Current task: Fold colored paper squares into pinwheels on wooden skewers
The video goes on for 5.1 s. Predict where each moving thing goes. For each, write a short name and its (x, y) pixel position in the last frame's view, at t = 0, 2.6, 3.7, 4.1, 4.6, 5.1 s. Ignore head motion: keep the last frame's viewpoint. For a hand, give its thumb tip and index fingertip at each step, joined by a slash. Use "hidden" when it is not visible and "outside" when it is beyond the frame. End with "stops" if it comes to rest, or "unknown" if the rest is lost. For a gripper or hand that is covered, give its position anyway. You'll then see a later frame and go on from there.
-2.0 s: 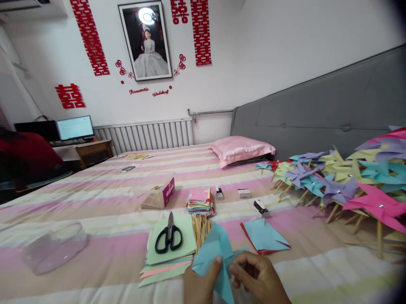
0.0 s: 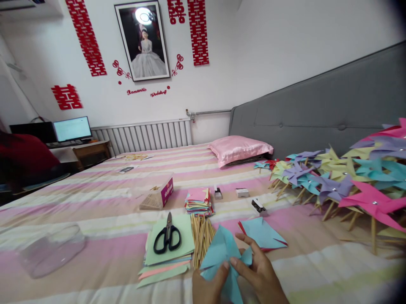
light blue paper pinwheel: (226, 260) (218, 256) (221, 259) (224, 259) (230, 268) (234, 284)
left hand: (226, 259)/(223, 256) (217, 257)/(216, 271) (221, 256)/(221, 262) (225, 257)/(225, 258) (220, 256)/(222, 262) (237, 281)/(230, 288)

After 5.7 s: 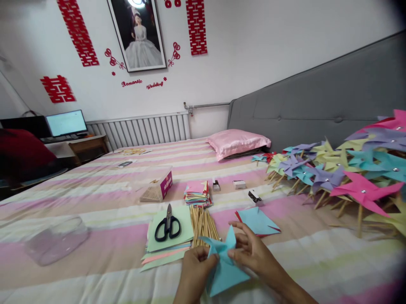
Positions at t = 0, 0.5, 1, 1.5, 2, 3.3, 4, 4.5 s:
light blue paper pinwheel: (223, 258) (205, 244) (210, 245) (213, 243) (218, 243) (205, 241) stops
left hand: (221, 256)/(218, 261) (203, 241)/(199, 248) (209, 243)/(205, 252) (215, 244)/(214, 252) (219, 245)/(219, 251) (201, 241)/(202, 247) stops
right hand: (230, 249)/(231, 224) (219, 278)/(208, 265) (214, 264)/(214, 266) (220, 249)/(223, 259) (221, 247)/(228, 259) (229, 245)/(219, 243) (227, 248)/(221, 251) (240, 245)/(235, 253)

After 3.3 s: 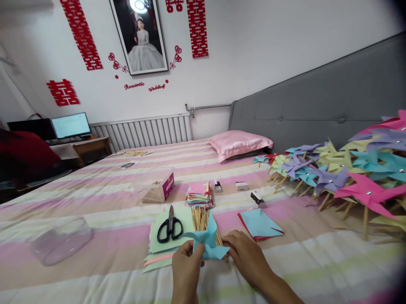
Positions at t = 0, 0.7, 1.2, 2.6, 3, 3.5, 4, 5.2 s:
light blue paper pinwheel: (207, 241) (207, 242) (207, 242) (211, 244) (217, 246) (220, 247) (220, 247) (227, 253)
left hand: (204, 242)/(205, 248) (202, 242)/(203, 248) (204, 242)/(205, 248) (209, 244)/(211, 250) (214, 246)/(215, 254) (221, 251)/(222, 256) (220, 251)/(220, 257) (222, 254)/(224, 260)
right hand: (231, 246)/(222, 244) (229, 249)/(223, 252) (243, 247)/(238, 255) (243, 242)/(238, 247) (230, 246)/(228, 252) (225, 253)/(222, 257) (224, 253)/(223, 259) (224, 252)/(219, 247)

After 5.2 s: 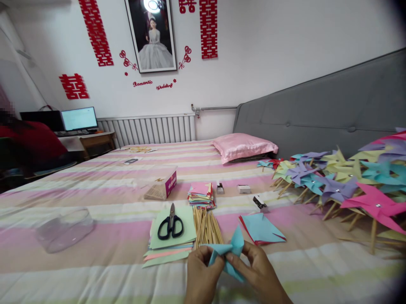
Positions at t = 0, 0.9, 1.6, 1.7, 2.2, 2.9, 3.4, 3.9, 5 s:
light blue paper pinwheel: (228, 253) (230, 253) (232, 253) (235, 251) (240, 241) (244, 240) (246, 236) (264, 226) (236, 249)
wooden skewer: hidden hidden hidden hidden hidden hidden (192, 231) (225, 238) (202, 229)
left hand: (223, 254)/(225, 260) (230, 254)/(231, 257) (232, 254)/(229, 259) (226, 250)/(223, 254) (196, 238)/(197, 243) (198, 236)/(199, 244) (191, 232)/(193, 238) (212, 243)/(210, 251) (208, 229)/(209, 228)
right hand: (227, 252)/(221, 247) (229, 249)/(226, 249) (229, 251)/(226, 250) (231, 247)/(229, 247) (239, 239)/(236, 239) (241, 238)/(241, 242) (243, 236)/(243, 237) (265, 226)/(262, 218) (241, 250)/(231, 241)

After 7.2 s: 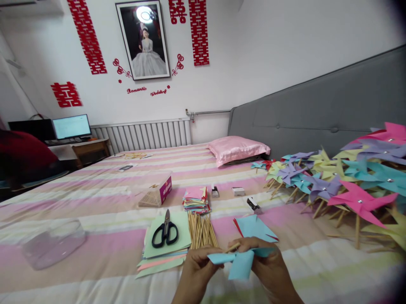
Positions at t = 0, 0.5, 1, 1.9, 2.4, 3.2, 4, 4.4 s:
light blue paper pinwheel: (241, 260) (241, 260) (243, 259) (244, 235) (218, 218) (226, 221) (230, 225) (230, 224)
wooden skewer: (226, 251) (226, 252) (227, 253) (230, 253) (218, 245) (220, 246) (224, 254) (223, 252)
small metal pin: hidden hidden hidden hidden (218, 217) (225, 220) (229, 224) (229, 224)
left hand: (224, 258)/(228, 256) (225, 260)/(229, 255) (226, 259)/(231, 255) (233, 258)/(237, 265) (223, 249)/(227, 255) (222, 249)/(228, 256) (226, 252)/(233, 266) (225, 252)/(231, 262)
right hand: (239, 252)/(240, 253) (238, 255)/(240, 255) (240, 254)/(242, 255) (241, 235)/(247, 231) (241, 229)/(237, 230) (244, 229)/(244, 234) (229, 243)/(228, 248) (254, 223)/(251, 222)

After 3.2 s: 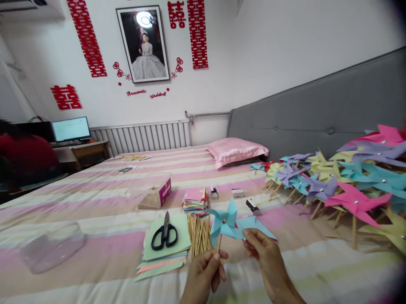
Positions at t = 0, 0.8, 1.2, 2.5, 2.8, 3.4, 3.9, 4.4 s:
wooden skewer: (219, 247) (223, 255) (222, 253) (220, 250) (218, 248) (219, 247) (217, 241) (217, 241)
left hand: (221, 250)/(227, 257) (226, 254)/(233, 267) (224, 254)/(230, 264) (221, 251)/(228, 260) (220, 250)/(226, 258) (221, 251)/(227, 259) (219, 251)/(223, 251) (220, 252)/(224, 252)
right hand: (243, 231)/(243, 236) (228, 244)/(227, 249) (252, 225)/(250, 223) (246, 231)/(242, 223) (240, 236)/(235, 234) (235, 242)/(237, 239) (241, 234)/(241, 233) (239, 234)/(238, 232)

